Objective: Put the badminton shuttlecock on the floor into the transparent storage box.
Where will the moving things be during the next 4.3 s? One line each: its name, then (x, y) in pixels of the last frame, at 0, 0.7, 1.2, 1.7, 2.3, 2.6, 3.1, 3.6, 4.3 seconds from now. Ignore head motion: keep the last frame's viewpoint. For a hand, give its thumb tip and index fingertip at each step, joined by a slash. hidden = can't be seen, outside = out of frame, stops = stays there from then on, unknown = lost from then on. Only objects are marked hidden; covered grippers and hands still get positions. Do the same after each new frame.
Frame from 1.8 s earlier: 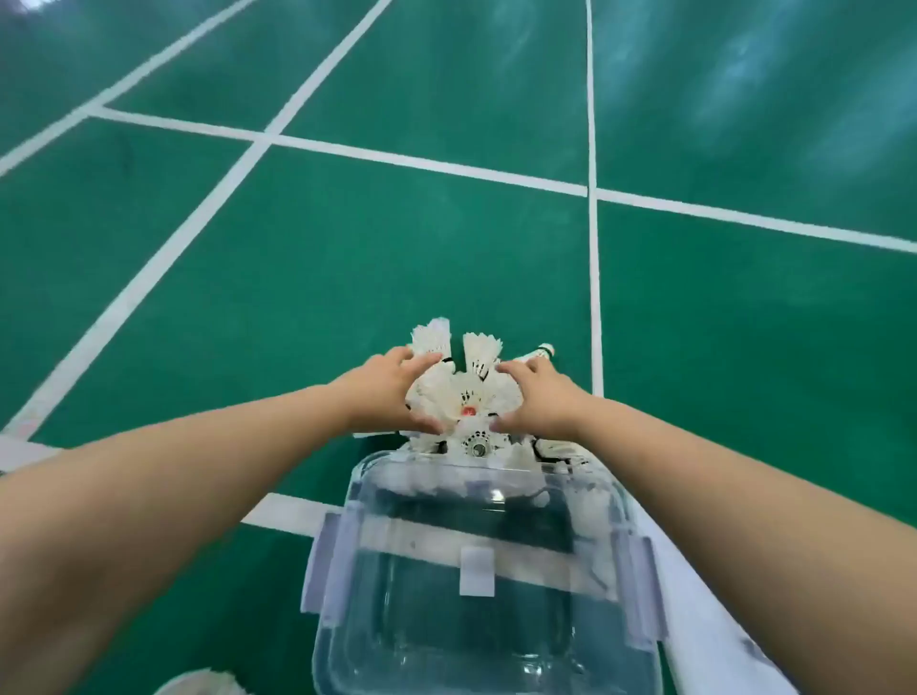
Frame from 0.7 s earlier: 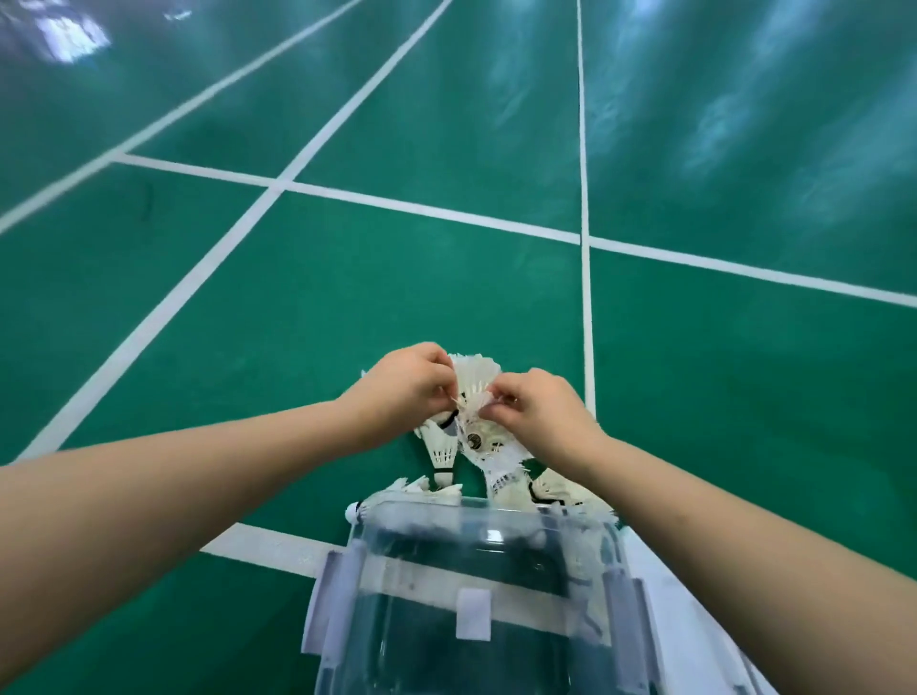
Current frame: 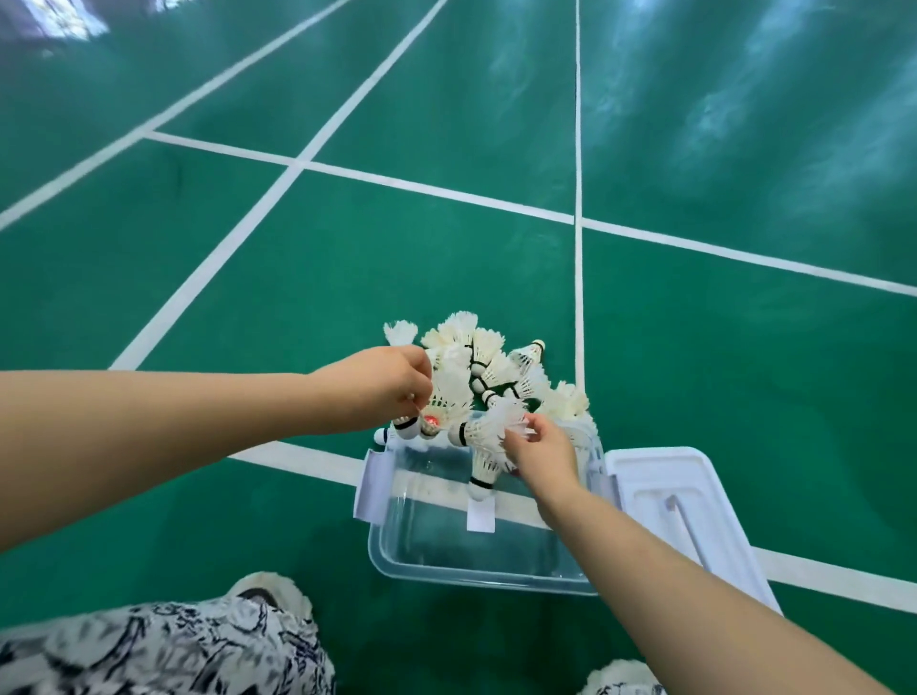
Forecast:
white shuttlecock with black band: (484, 470) (428, 474) (439, 493) (439, 493) (439, 493) (424, 503) (438, 468) (438, 476) (438, 476)
white shuttlecock with black band: (487, 428) (461, 463) (504, 469) (499, 509) (466, 509) (444, 517) (459, 473) (463, 465) hidden
shuttlecock with red inner cork: (443, 401) (423, 383) (451, 389) (470, 420) (458, 414) (454, 424) (458, 420) (469, 414) (508, 474)
white shuttlecock with black band: (407, 420) (394, 402) (418, 411) (433, 439) (427, 435) (425, 444) (428, 442) (436, 432) (465, 485)
left hand: (416, 397)/(417, 403) (396, 383)/(402, 385) (421, 391)/(425, 393) (441, 421)/(442, 421) (432, 417)/(433, 419) (426, 427)/(426, 428) (429, 425)/(431, 429) (446, 410)/(448, 413) (493, 465)/(497, 465)
right hand: (499, 433)/(502, 424) (460, 482)/(453, 477) (519, 482)/(515, 482) (519, 497)/(508, 495) (479, 487)/(486, 478) (433, 510)/(460, 464) (448, 492)/(455, 476) (514, 425)/(493, 426) (643, 431)/(561, 410)

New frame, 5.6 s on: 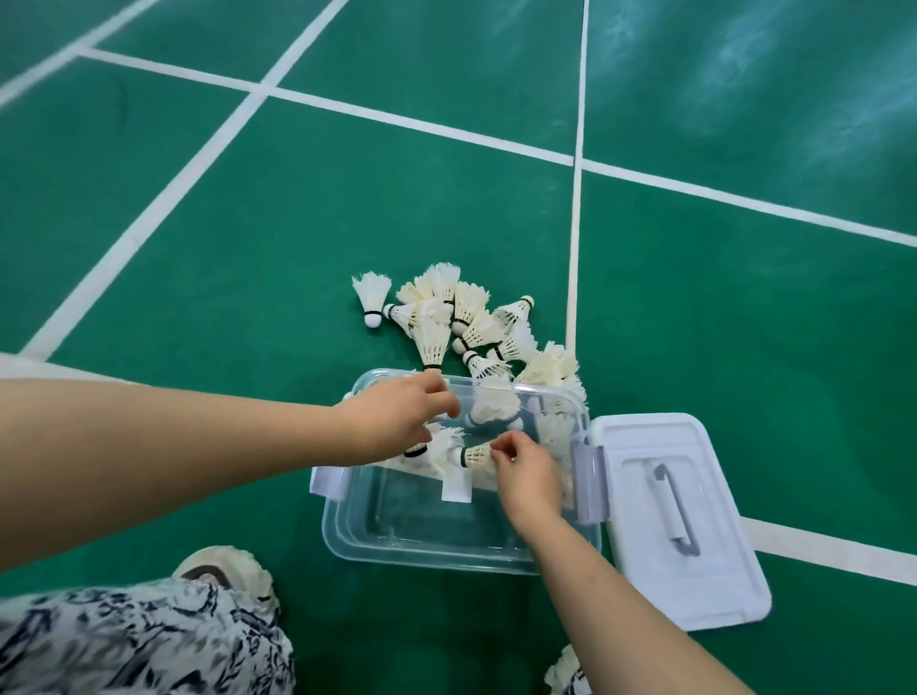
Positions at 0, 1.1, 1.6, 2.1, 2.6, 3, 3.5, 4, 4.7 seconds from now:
shuttlecock with red inner cork: (479, 456) hidden hidden hidden hidden hidden (458, 459) stops
white shuttlecock with black band: (415, 446) (490, 420) (469, 443) (507, 458) (479, 449) (481, 463) stops
cream feather shuttlecock: hidden hidden hidden hidden hidden hidden (553, 365) (531, 370) (560, 324)
left hand: (430, 427)/(458, 409) (466, 389)/(537, 366) (452, 435)/(454, 427) (461, 460)/(449, 405) (449, 432)/(446, 383) (458, 404)/(435, 432) (524, 324)/(493, 343) (500, 391)/(497, 355) (470, 314)/(475, 283)
right hand: (498, 446)/(490, 445) (511, 439)/(501, 369) (494, 437)/(498, 446) (529, 441)/(526, 451) (493, 463)/(494, 463) (522, 419)/(517, 437) (589, 333)/(598, 362) (518, 372)/(537, 347) (553, 323)/(582, 301)

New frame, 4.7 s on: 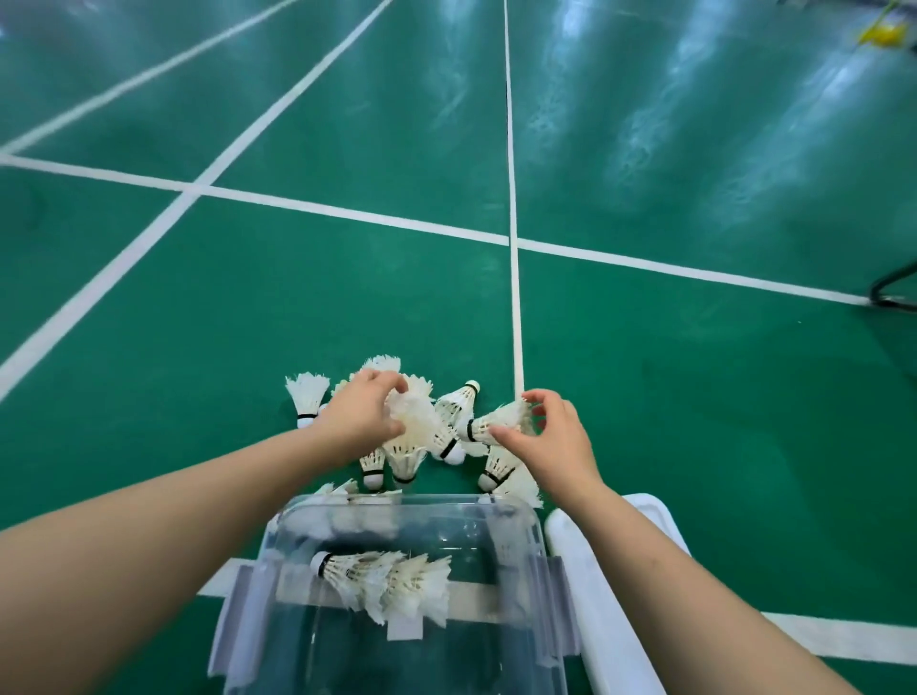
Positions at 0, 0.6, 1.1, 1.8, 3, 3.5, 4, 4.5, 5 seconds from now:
cream feather shuttlecock: (499, 424) (512, 567) (453, 585) (452, 587) hidden (441, 637) stops
white shuttlecock with black band: (434, 436) (380, 543) (367, 538) (376, 525) (379, 614) (379, 655) outside stops
cream feather shuttlecock: (405, 453) (344, 548) (338, 552) (345, 544) (363, 663) (342, 557) (368, 598) (373, 576) (389, 638)
white shuttlecock with black band: (372, 461) hidden hidden hidden hidden hidden hidden hidden (365, 565)
left hand: (403, 420)/(408, 384) (347, 498)/(352, 448) (343, 514)/(344, 468) (350, 507)/(346, 465) (369, 601)/(381, 535) (324, 519)/(325, 462) (366, 558)/(374, 509) (350, 542)/(347, 491) (370, 577)/(349, 536)
right hand: (492, 424)/(521, 395) (492, 560)/(531, 507) (451, 592)/(469, 542) (443, 584)/(484, 547) (393, 615)/(411, 498) (400, 627)/(429, 653) (361, 682)/(382, 694) (388, 614)/(432, 529) (381, 663)/(389, 634)

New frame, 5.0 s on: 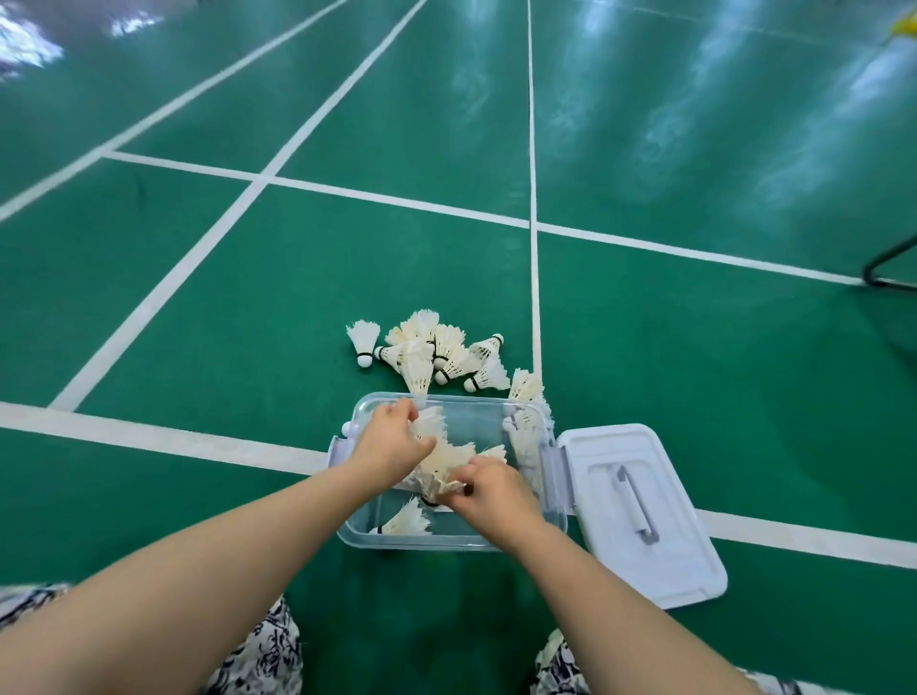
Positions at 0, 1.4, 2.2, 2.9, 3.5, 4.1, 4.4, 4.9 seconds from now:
cream feather shuttlecock: (446, 470) (435, 516) (431, 527) stops
white shuttlecock with black band: (428, 426) (432, 437) (475, 477) (455, 525) stops
white shuttlecock with black band: hidden hidden hidden hidden (529, 416) (529, 416) (523, 414) (520, 353)
cream feather shuttlecock: (524, 387) (524, 387) (524, 387) (524, 387) (524, 387) (524, 387) (516, 389) (518, 321)
left hand: (430, 437)/(414, 415) (409, 430)/(429, 420) (471, 420)/(471, 434) (426, 503)/(441, 511) (451, 448)/(467, 452) (423, 368)/(412, 335) (426, 368)/(412, 356) (404, 354)/(399, 359)
right hand: (439, 489)/(442, 479) (431, 514)/(446, 502) (495, 476)/(489, 485) (474, 525)/(466, 526) (474, 464)/(484, 481) (519, 396)/(541, 375) (526, 390)/(530, 386) (523, 334)/(529, 337)

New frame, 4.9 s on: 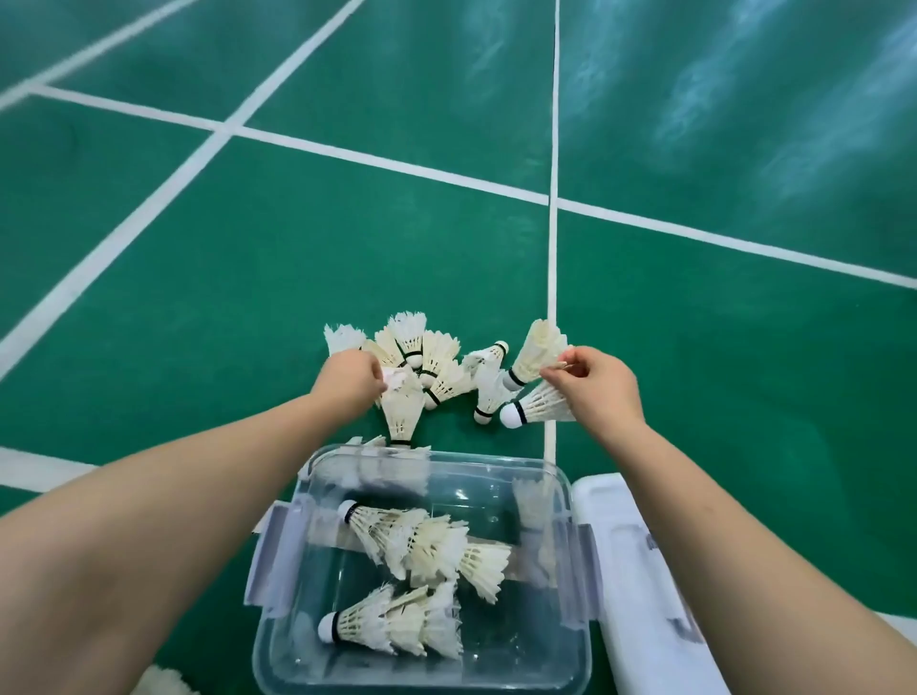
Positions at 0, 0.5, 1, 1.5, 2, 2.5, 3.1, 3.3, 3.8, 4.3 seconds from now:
white shuttlecock with black band: (537, 407) (503, 611) (492, 627) (468, 624) (460, 630) stops
cream feather shuttlecock: (536, 354) (471, 531) (466, 534) (452, 524) (453, 525) (480, 543) (476, 596) (475, 629) (494, 622) (494, 622)
left hand: (381, 379)/(375, 383) (439, 457)/(426, 457) (486, 553)/(478, 487) (457, 550)/(465, 476) (461, 550)/(456, 497) (488, 580)/(487, 510) (433, 606)/(443, 590) (429, 605)/(447, 589) (463, 520)/(475, 512) (385, 371)/(386, 352)
right hand: (541, 366)/(550, 374) (489, 540)/(497, 541) (489, 568)/(504, 541) (479, 587)/(479, 590) (464, 590)/(484, 568) (470, 541)/(483, 579) (503, 585)/(497, 608) (513, 628)/(497, 643) (471, 514)/(497, 548) (483, 395)/(487, 367)

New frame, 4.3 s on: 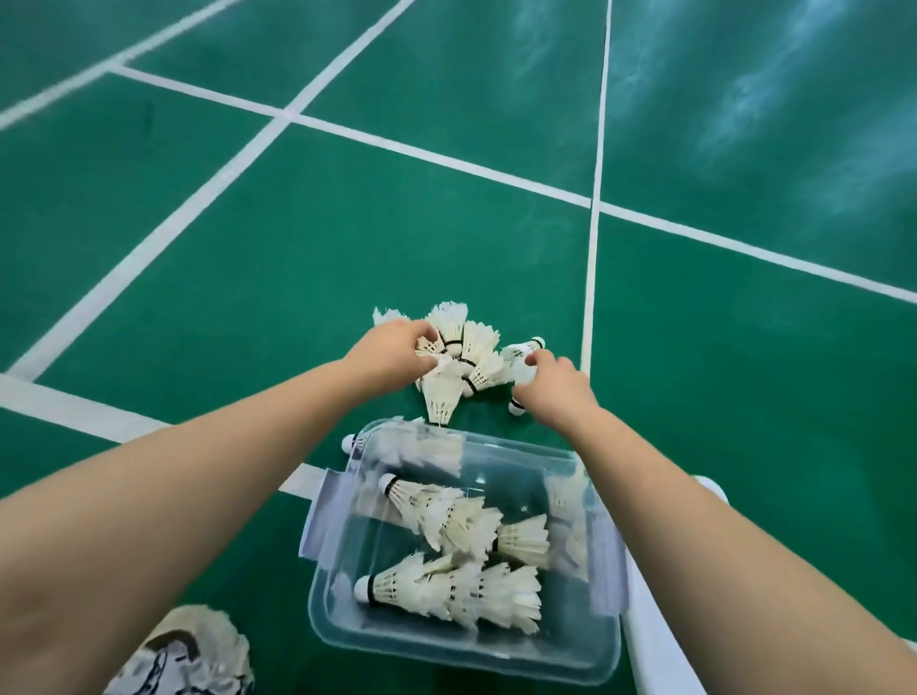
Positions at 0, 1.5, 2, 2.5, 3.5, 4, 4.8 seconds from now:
pair of white shuttlecocks: (519, 378) (563, 451) (573, 503) (590, 505) (567, 498) (566, 494) (557, 489)
small bunch of white shuttlecocks: (440, 384) (489, 394) (490, 421) (495, 505) (447, 573) (417, 549) (463, 503)
left hand: (435, 355)/(436, 338) (496, 418)/(482, 409) (506, 440)/(465, 411) (497, 498)/(454, 492) (518, 586)/(462, 551) (497, 541)/(444, 518) (460, 470)/(455, 481)
right hand: (526, 386)/(529, 360) (565, 426)/(572, 448) (551, 459)/(560, 471) (584, 465)/(603, 489) (563, 466)/(572, 484) (565, 462)/(579, 481) (557, 457)/(565, 472)

